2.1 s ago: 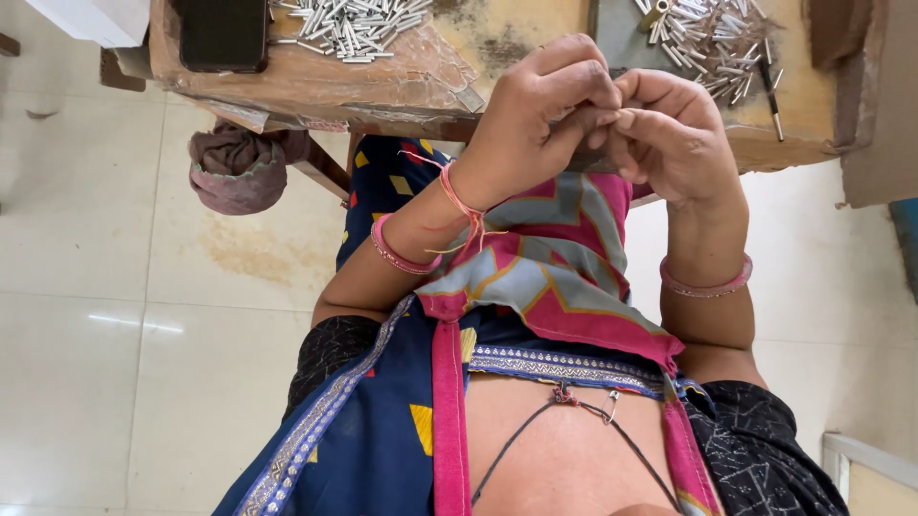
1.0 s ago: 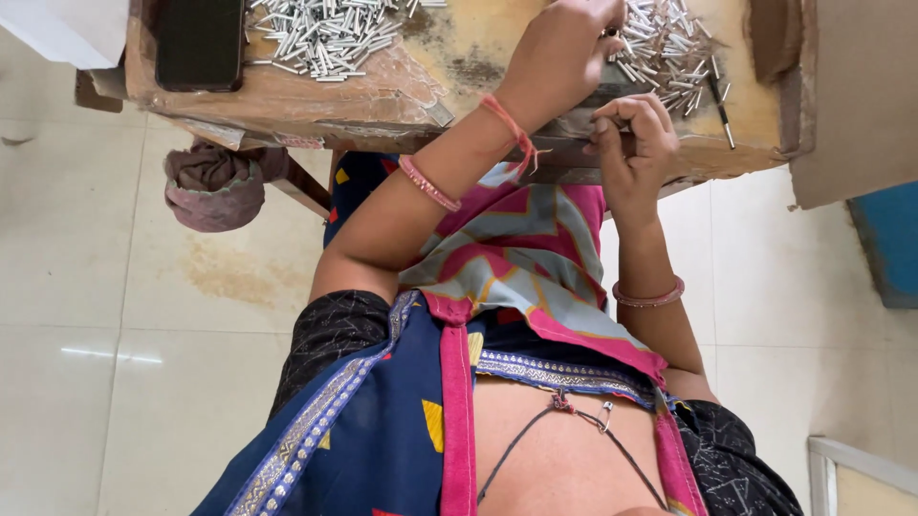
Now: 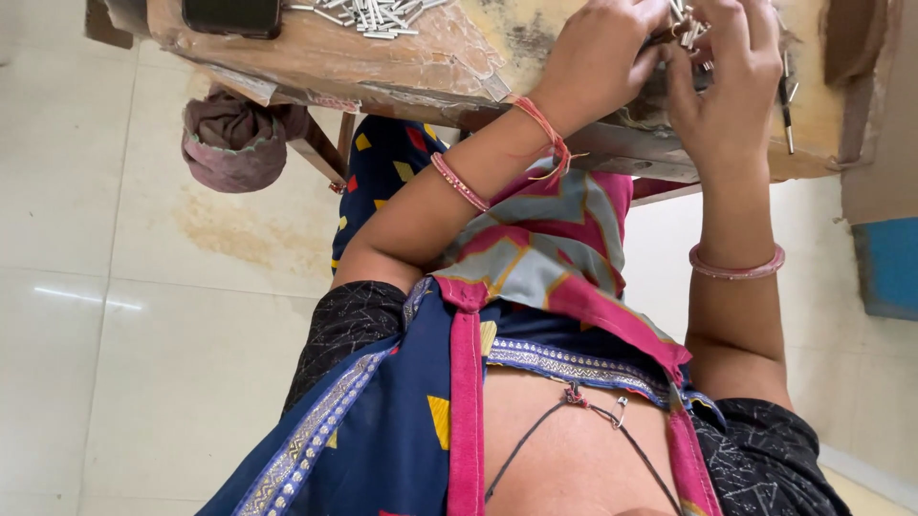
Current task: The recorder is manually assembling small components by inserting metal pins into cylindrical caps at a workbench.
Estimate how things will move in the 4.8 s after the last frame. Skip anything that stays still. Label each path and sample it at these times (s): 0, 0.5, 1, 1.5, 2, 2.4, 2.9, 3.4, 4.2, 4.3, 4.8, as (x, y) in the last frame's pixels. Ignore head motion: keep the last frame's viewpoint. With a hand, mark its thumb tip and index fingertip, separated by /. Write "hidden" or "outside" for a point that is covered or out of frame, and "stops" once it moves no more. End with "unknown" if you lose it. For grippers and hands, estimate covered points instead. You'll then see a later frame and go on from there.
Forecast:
small silver metal tube: hidden hidden hidden hidden hidden hidden hidden (666, 137) (669, 155) (672, 163) (674, 171)
left hand: (659, 55)/(657, 30) (658, 51)/(656, 29) (667, 46)/(666, 13) (689, 83)/(681, 80) (660, 118)/(651, 123) outside outside (665, 145)/(678, 126) (657, 177)/(679, 169) (648, 168)/(670, 162) (663, 178)/(652, 166)
right hand: (681, 53)/(689, 8) (685, 61)/(685, 20) (714, 2)/(717, 17) (748, 80)/(733, 90) (659, 127)/(682, 111) (630, 136)/(635, 129) (626, 143)/(633, 138) (701, 144)/(692, 142) (685, 180)/(688, 173) (697, 177)/(700, 175) (698, 173)/(705, 171)

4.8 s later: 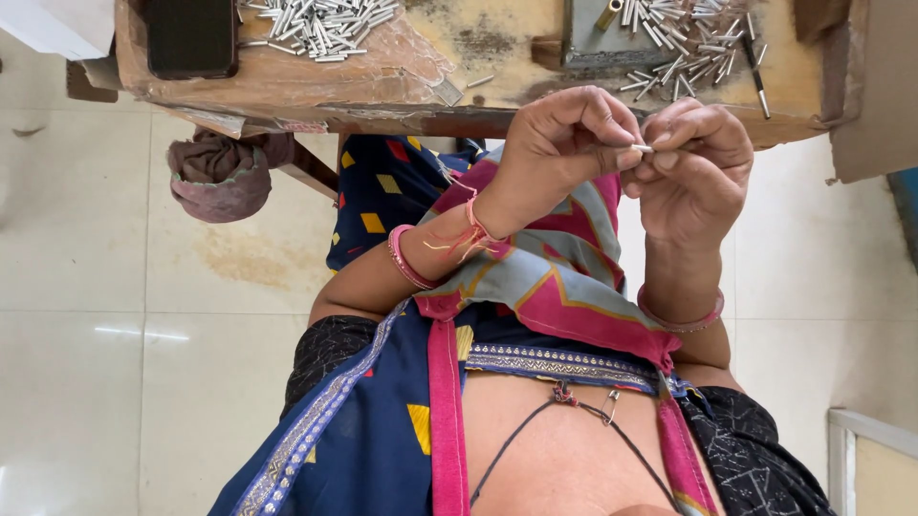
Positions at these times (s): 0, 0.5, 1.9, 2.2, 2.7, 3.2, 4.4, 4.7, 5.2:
small silver metal tube: (641, 148) (639, 149) (643, 162) (634, 166) hidden hidden hidden hidden hidden
left hand: (630, 156)/(616, 146) (630, 157)/(613, 147) (636, 169)/(618, 160) (632, 174)/(615, 169) (639, 167)/(615, 173) (638, 165)/(621, 159) (633, 178)/(606, 181) (619, 139)/(595, 146) (614, 141)/(587, 151)
right hand: (669, 146)/(673, 143) (644, 148)/(659, 141) (646, 161)/(666, 154) (625, 173)/(650, 164) (636, 168)/(657, 163) (638, 160)/(654, 151) (645, 170)/(644, 156) (602, 142)/(613, 120) (620, 143)/(635, 131)

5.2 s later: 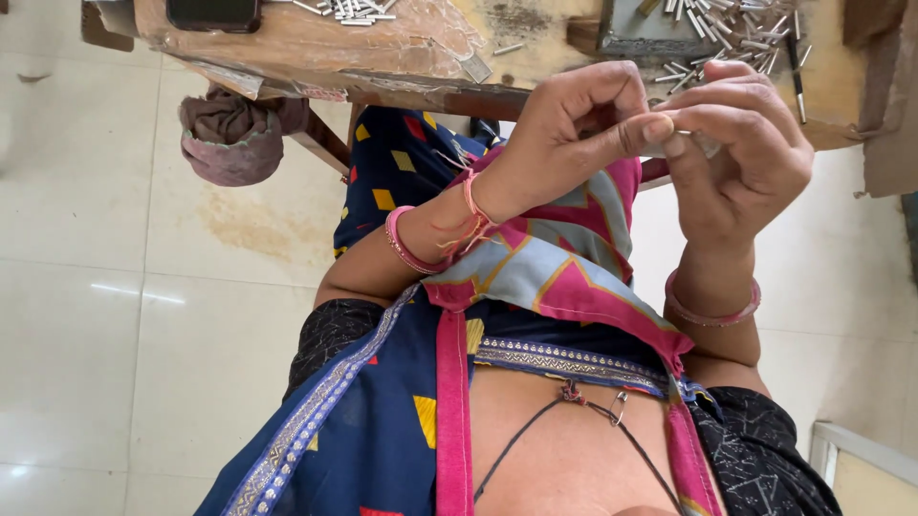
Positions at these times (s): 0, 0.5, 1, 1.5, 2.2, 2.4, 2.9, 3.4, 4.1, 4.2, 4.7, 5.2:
tuft of brown bristles: (582, 33) (582, 33) (582, 33) (582, 33) (582, 33) (578, 35) (591, 19) (590, 85) (618, 88) (628, 98) (632, 62) (567, 27)
left hand: (656, 123)/(625, 131) (570, 38)/(551, 16) (586, 26)/(585, 4) outside (533, 16)/(546, 3) (563, 17)/outside (581, 24)/(574, 10) outside (588, 89)/(627, 65) (608, 108)/(631, 88) (613, 50)/(610, 43) (626, 98)/(633, 85)
right hand: (664, 125)/(680, 113) (621, 103)/(621, 98) (678, 56)/(677, 50) outside (610, 44)/(603, 31) (607, 47)/(602, 31) (610, 13)/(619, 5) (596, 93)/(603, 79) (635, 94)/(638, 81) (641, 101)/(637, 90) (597, 128)/(603, 103) (653, 96)/(662, 94)

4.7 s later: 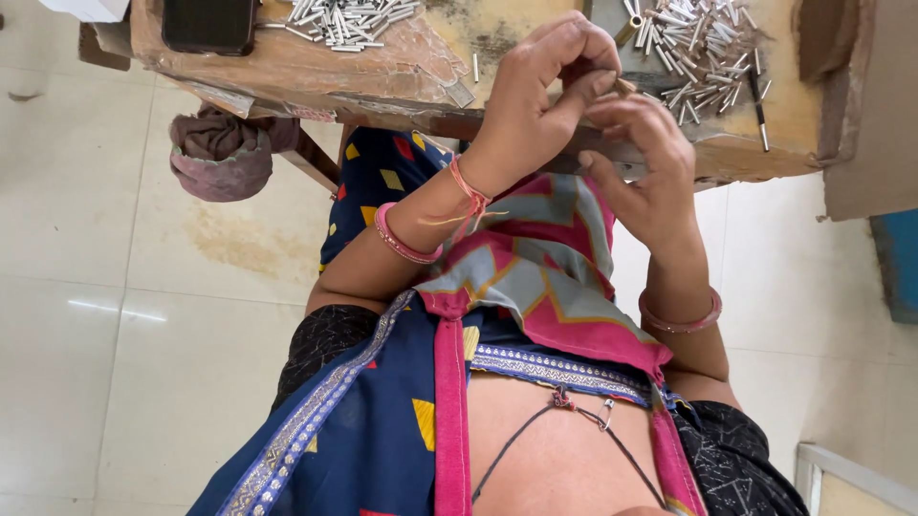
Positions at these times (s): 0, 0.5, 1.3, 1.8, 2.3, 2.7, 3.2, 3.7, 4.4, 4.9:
short brass tube: (627, 32) (627, 32) (627, 32) (627, 32) (627, 32) (628, 24) (635, 18) stops
tuft of brown bristles: (621, 87) (560, 45) stops
left hand: (602, 78)/(601, 71) (615, 120)/(622, 108) (544, 52)/(546, 51) (598, 90)/(593, 93) (628, 22)/outside (636, 35)/(624, 16) (642, 29)/(630, 13) (638, 29)/(632, 3) (636, 31)/(631, 5) (638, 23)/(631, 1)
right hand: (589, 147)/(594, 124) (638, 119)/(647, 118) (586, 88)/(591, 82) (601, 102)/(611, 82) (638, 77)/(633, 79) (672, 20)/(667, 25) (679, 14)/(664, 6) (651, 31)/outside (652, 30)/outside outside

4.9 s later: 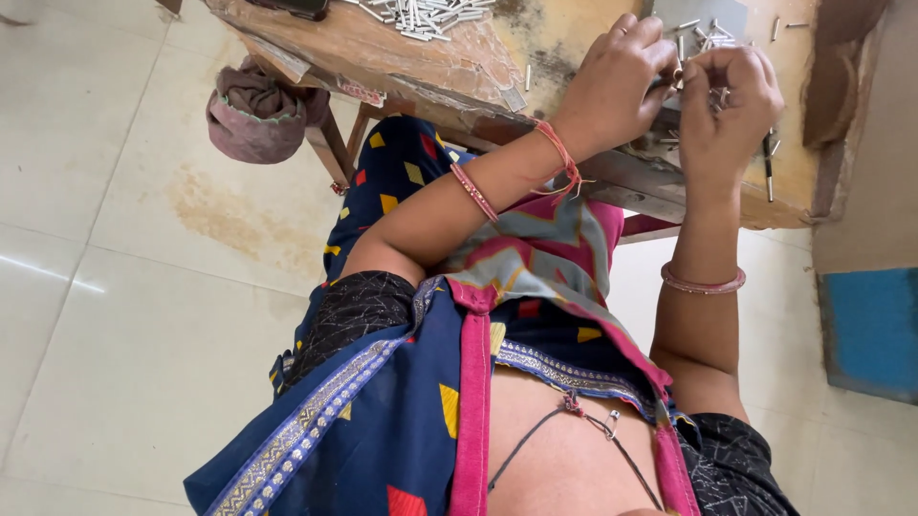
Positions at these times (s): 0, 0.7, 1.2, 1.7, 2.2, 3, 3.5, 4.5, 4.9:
left hand: (663, 91)/(662, 71) (677, 138)/(677, 128) (635, 160)/(658, 138) (551, 75)/(552, 68) (616, 146)/(609, 141) (595, 104)/(601, 88) (598, 84)/(600, 75) (626, 81)/(630, 59) (650, 113)/(633, 51)
right hand: (701, 76)/(701, 78) (718, 138)/(719, 133) (670, 152)/(677, 150) (624, 141)/(626, 136) (616, 159)/(639, 136) (699, 152)/(697, 157) (689, 150)/(690, 157) (688, 155)/(688, 165) (688, 157)/(688, 166)

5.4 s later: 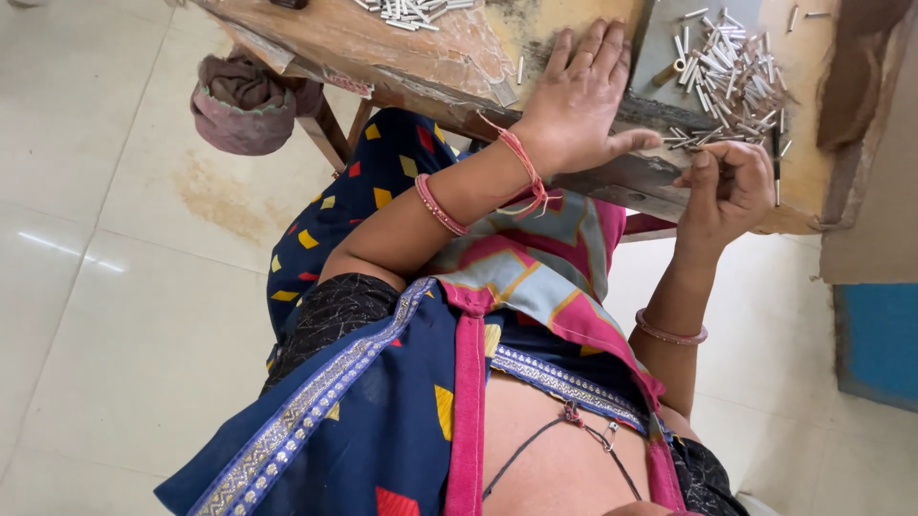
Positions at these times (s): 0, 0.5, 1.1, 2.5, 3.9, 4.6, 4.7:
small silver metal tube: (521, 70) (578, 106) (662, 158) (698, 174) (703, 184) (688, 178) (688, 181)
left hand: (651, 145)/(618, 40) (520, 70)/(531, 67) (644, 146)/(661, 135) (666, 182)/(655, 170) (668, 189)/(658, 177) (656, 188)/(650, 179) (655, 186)/(650, 176)
right hand: (706, 148)/(705, 158) (706, 146)/(704, 156) (674, 157)/(670, 158) (701, 186)/(708, 181) (702, 196)/(706, 189) (672, 186)/(686, 177) (675, 184)/(699, 164)

